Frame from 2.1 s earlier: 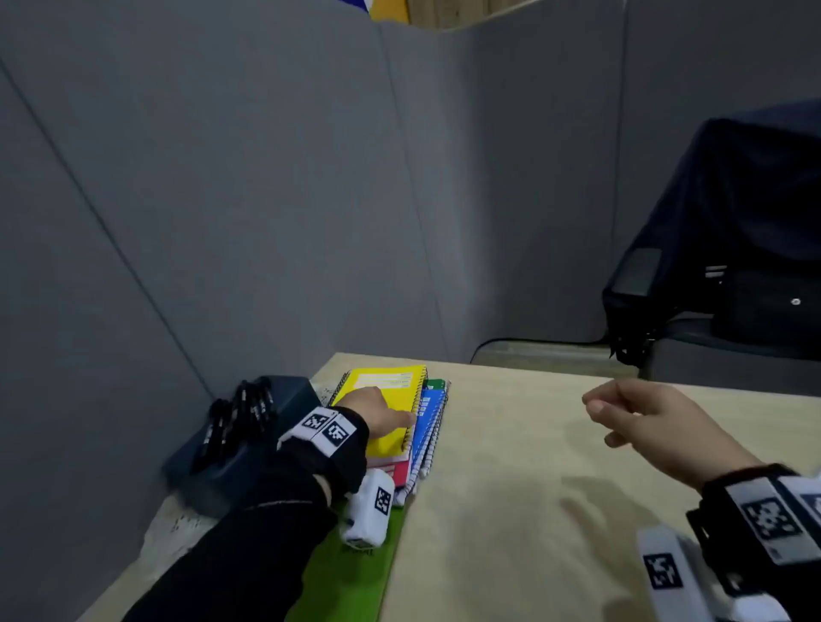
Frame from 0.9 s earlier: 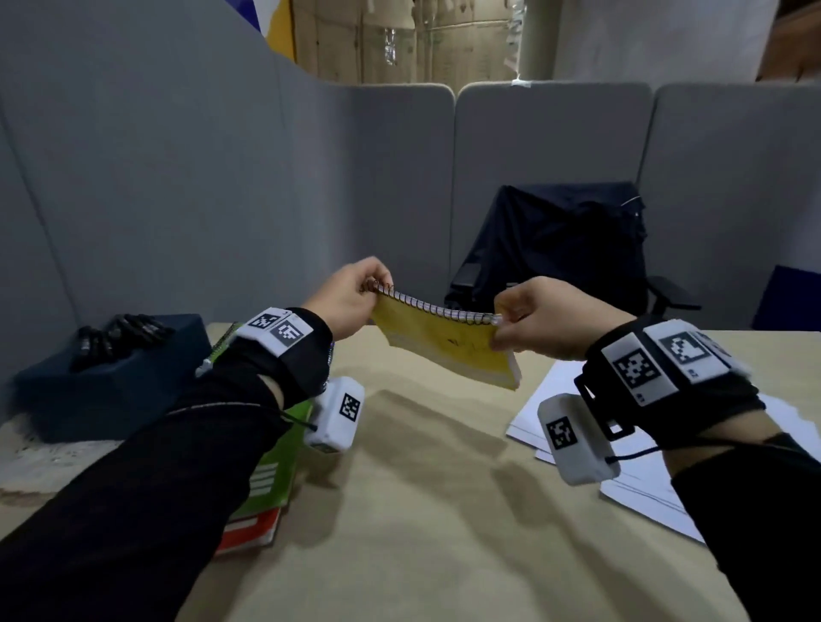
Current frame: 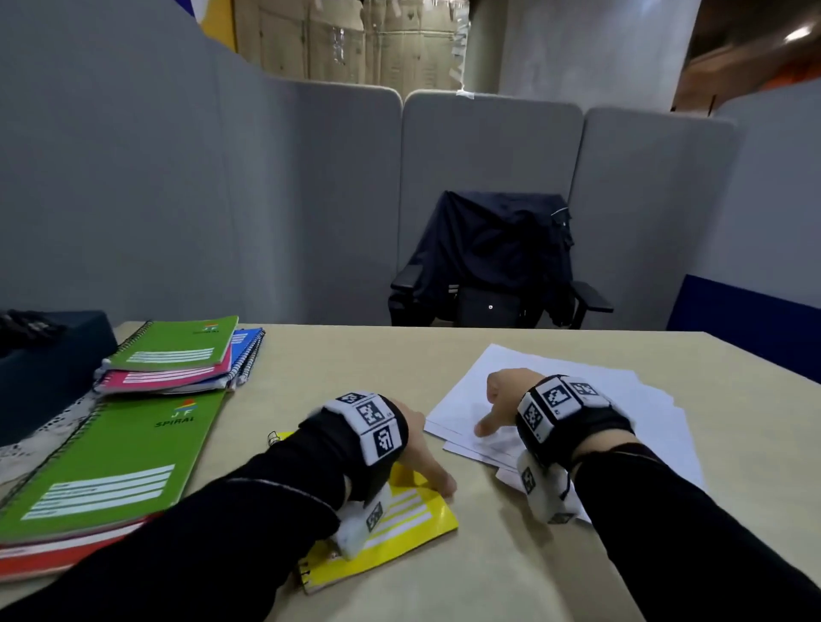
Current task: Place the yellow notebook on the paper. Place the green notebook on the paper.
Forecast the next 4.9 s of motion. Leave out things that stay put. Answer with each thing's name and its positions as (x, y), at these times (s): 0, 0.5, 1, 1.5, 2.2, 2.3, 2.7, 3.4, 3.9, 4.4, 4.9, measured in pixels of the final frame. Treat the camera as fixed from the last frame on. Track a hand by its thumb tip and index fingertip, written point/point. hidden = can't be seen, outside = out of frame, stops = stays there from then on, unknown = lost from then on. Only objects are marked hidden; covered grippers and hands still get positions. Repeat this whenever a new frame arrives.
yellow spiral notebook: (391, 517) (382, 509) (367, 456) (328, 454) (386, 436) (392, 441) (344, 425) (357, 365) (358, 351) (368, 356) (368, 356)
large green spiral notebook: (122, 459) (122, 459) (122, 459) (122, 459) (122, 459) (122, 459) (122, 459) (122, 459) (122, 459) (122, 459) (68, 457)
white paper sheet: hidden (541, 403) (410, 364) (358, 409) (430, 431) (430, 431) (374, 362) (391, 331) (401, 327) (414, 343) (414, 343)
left hand: (460, 484)/(413, 445) (417, 458)/(402, 430) (308, 343)/(336, 335) (291, 345)/(320, 336) (356, 430)/(331, 430) (358, 447)/(331, 434) (324, 443)/(310, 407) (327, 406)/(293, 406) (332, 411)/(296, 415) (288, 386)/(267, 395) (224, 444)/(176, 423)
right hand: (475, 433)/(495, 406) (469, 448)/(480, 414) (434, 376)/(408, 363) (409, 434)/(351, 459) (451, 422)/(445, 414) (451, 398)/(453, 383) (359, 470)/(340, 424) (379, 388)/(357, 369) (374, 379)/(372, 368) (372, 385)/(371, 354) (407, 420)/(424, 396)

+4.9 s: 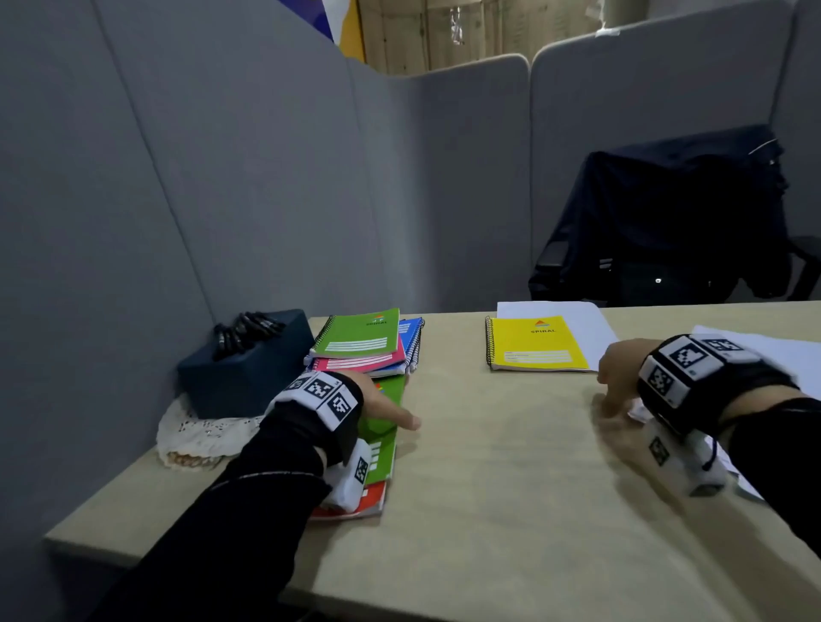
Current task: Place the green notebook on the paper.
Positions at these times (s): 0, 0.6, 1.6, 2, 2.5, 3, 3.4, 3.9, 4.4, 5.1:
large green spiral notebook: (378, 433) (378, 424) (556, 467) (544, 472) (537, 465) (520, 466) (541, 466) (511, 492) (508, 496) (551, 461)
white paper sheet: hidden hidden hidden hidden hidden outside (622, 344) (577, 417) (599, 420) (655, 443)
left hand: (417, 425)/(372, 404) (374, 405)/(369, 411) (589, 451)/(567, 443) (626, 449)/(538, 417) (579, 417)/(555, 418) (501, 372)/(509, 371) (480, 350)/(484, 343) (471, 339)/(476, 360) (472, 338)/(473, 360) (504, 395)/(499, 419)
right hand: (593, 412)/(607, 385) (628, 432)/(666, 415) (674, 455)/(690, 426) (675, 458)/(686, 426) (694, 455)/(685, 423) (702, 375)/(728, 392) (607, 356)/(591, 353) (538, 487)/(513, 460) (544, 498)/(521, 472) (675, 404)/(681, 415)

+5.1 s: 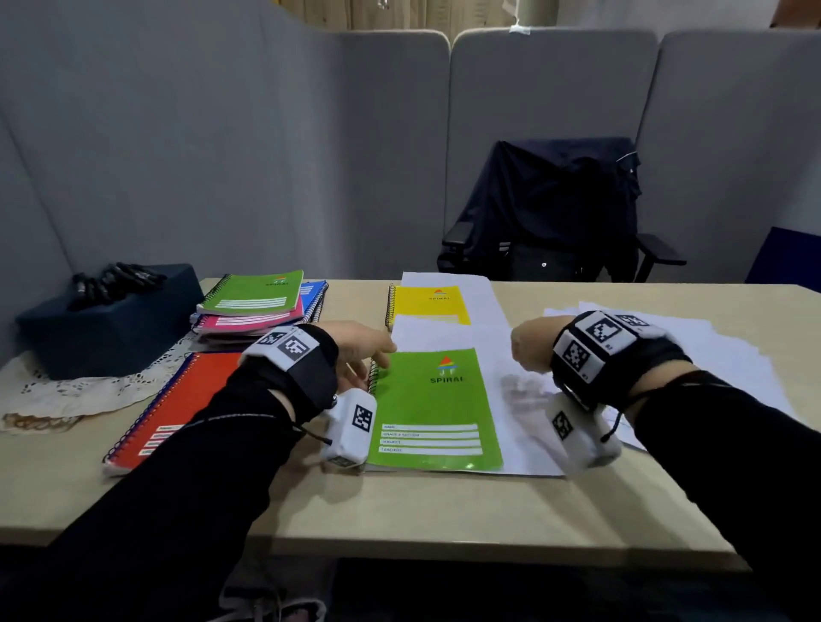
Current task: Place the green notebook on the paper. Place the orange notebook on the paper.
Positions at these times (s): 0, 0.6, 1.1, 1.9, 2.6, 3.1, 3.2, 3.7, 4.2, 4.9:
large green spiral notebook: (432, 408) (436, 411) (439, 393) (413, 285) (431, 249) (429, 309) (425, 305) (434, 307) stops
orange spiral notebook: (186, 400) (186, 400) (186, 400) (186, 400) (186, 400) (186, 400) (186, 400) (186, 400) (262, 398) (242, 407)
white paper sheet: (500, 385) (500, 385) (467, 308) (435, 234) (459, 221) (451, 277) (447, 271) (466, 285) stops
left hand: (393, 348)/(387, 371) (388, 370)/(372, 370) (386, 345)/(384, 347) (364, 275)/(371, 271) (387, 336)/(367, 345) (380, 342)/(364, 346) (378, 344)/(365, 348) (341, 332)/(326, 338) (288, 397)/(253, 374) (227, 364)/(230, 368)
right hand: (528, 353)/(530, 359) (511, 380)/(506, 360) (477, 366)/(485, 340) (443, 312)/(412, 265) (442, 257)/(430, 240) (424, 350)/(437, 336) (404, 342)/(429, 331) (441, 342)/(464, 326) (403, 372)/(432, 358) (396, 393)/(433, 372)

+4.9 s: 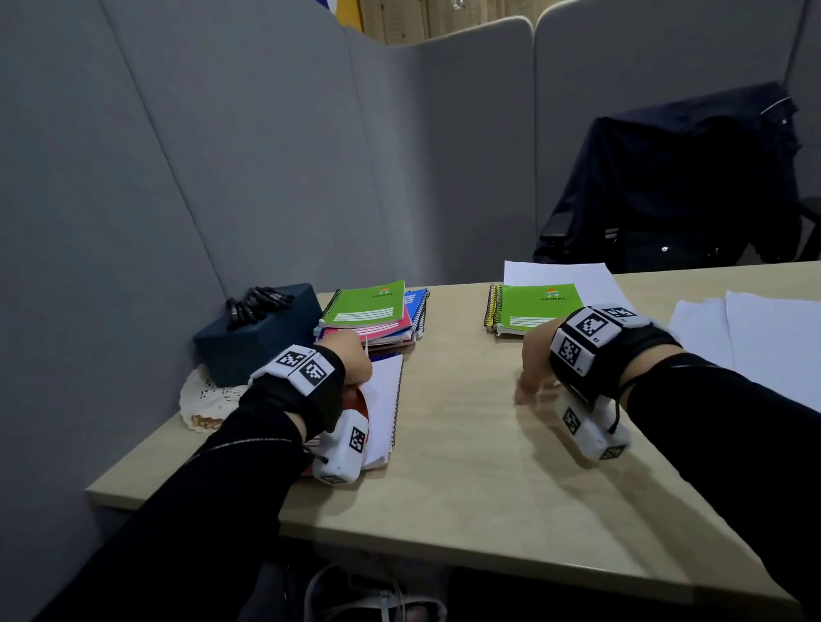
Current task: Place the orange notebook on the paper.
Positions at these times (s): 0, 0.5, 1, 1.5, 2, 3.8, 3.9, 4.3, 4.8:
orange spiral notebook: (366, 413) (392, 418) (565, 431) (571, 419) (562, 421) (567, 432) (558, 433) (534, 445) (517, 446)
white paper sheet: hidden hidden hidden hidden hidden hidden (733, 354) (558, 337) (565, 355)
left hand: (352, 374)/(355, 376) (381, 364)/(383, 355) (553, 329)/(552, 334) (594, 322)/(577, 330) (585, 325)/(568, 330) (535, 309)/(542, 304) (522, 307)/(535, 292) (467, 298)/(479, 289) (475, 296)/(484, 303)
right hand: (513, 401)/(551, 378) (510, 402)/(536, 391) (580, 355)/(592, 362) (606, 342)/(587, 359) (597, 369)/(579, 383) unknown

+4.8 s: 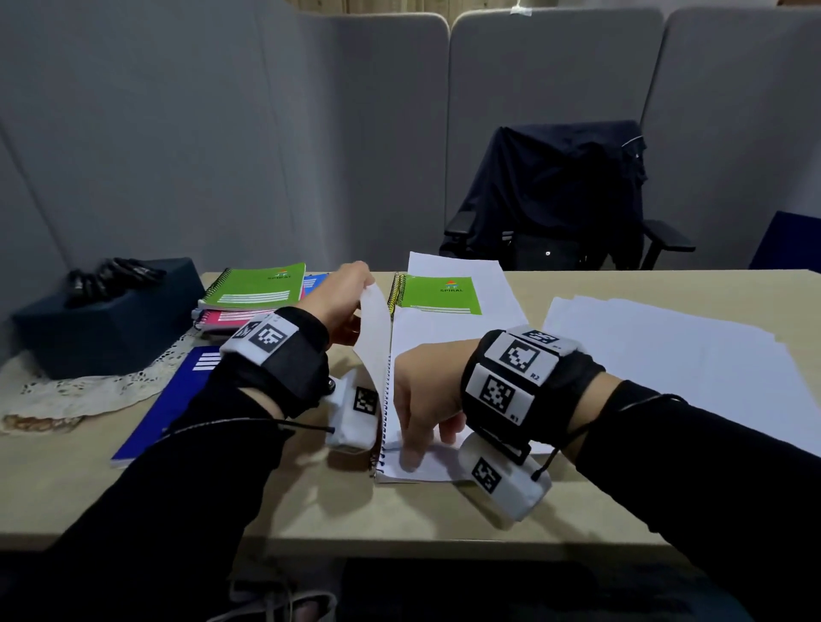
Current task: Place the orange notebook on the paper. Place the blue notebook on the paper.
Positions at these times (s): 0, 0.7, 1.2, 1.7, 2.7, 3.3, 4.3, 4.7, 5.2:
orange spiral notebook: (404, 430) (448, 414) (425, 348) (405, 283) (433, 284) (429, 286) (437, 285) stops
dark blue spiral notebook: (173, 395) (173, 395) (173, 395) (173, 395) (173, 395) (173, 395) (173, 395) (270, 390) (339, 384)
white paper sheet: (452, 340) (475, 334) (455, 262) (340, 244) (458, 265) (456, 260) (480, 273) stops
left hand: (370, 279)/(378, 286) (401, 357)/(379, 368) (383, 304)/(395, 303) (360, 247)/(378, 259) (371, 342)/(362, 346) (357, 339)/(356, 343) (303, 358)/(277, 346) (304, 402)/(260, 377) (318, 441)/(368, 384)
right hand: (406, 464)/(414, 440) (490, 389)/(483, 387) (429, 359)/(442, 331) (457, 294)/(424, 252) (441, 311)/(440, 311) (449, 329)/(427, 296) (414, 363)/(422, 341) (415, 379)/(430, 365) (418, 361)/(404, 336)

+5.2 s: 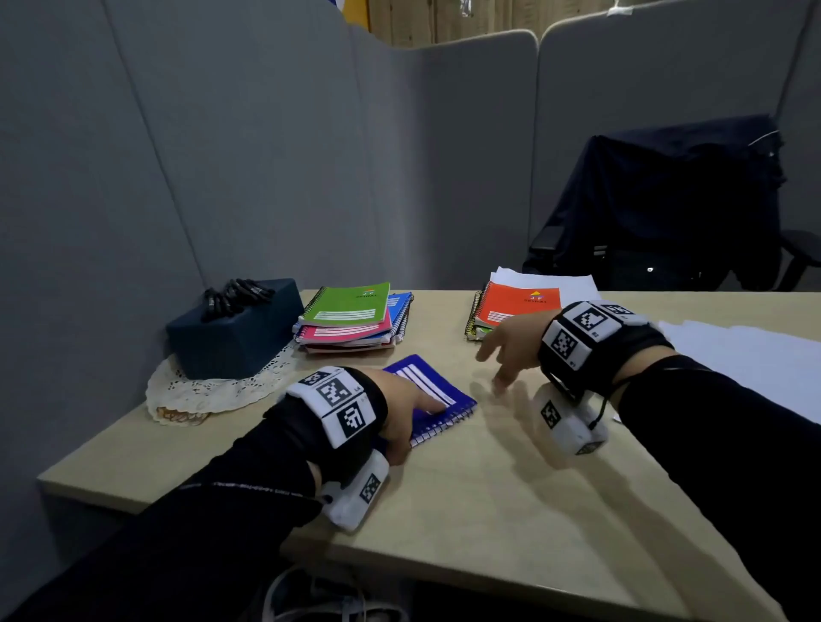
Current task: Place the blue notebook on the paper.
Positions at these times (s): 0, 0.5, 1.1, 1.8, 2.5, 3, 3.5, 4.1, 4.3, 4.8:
dark blue spiral notebook: (417, 404) (498, 447) (515, 441) (517, 439) (500, 435) (468, 448) (455, 449) (476, 422) (478, 421) (499, 436)
white paper sheet: hidden hidden hidden (790, 390) (697, 389) (538, 360) (520, 382) (548, 446) stops
left hand: (397, 458)/(445, 406) (473, 443)/(452, 409) (564, 399)/(510, 381) (558, 392)/(527, 391) (487, 327)/(476, 348) (438, 303)/(435, 330) (453, 291)/(458, 344) (466, 380)/(457, 407) (462, 389)/(458, 407) (462, 392)/(449, 393)
right hand: (496, 387)/(483, 359) (545, 400)/(520, 380) (686, 415)/(711, 392) (673, 443)/(698, 420) (681, 334)/(676, 338) (517, 406)/(461, 387) (495, 452)/(446, 430) (533, 421)/(579, 427) (548, 385)/(564, 394) (530, 419)/(534, 416)

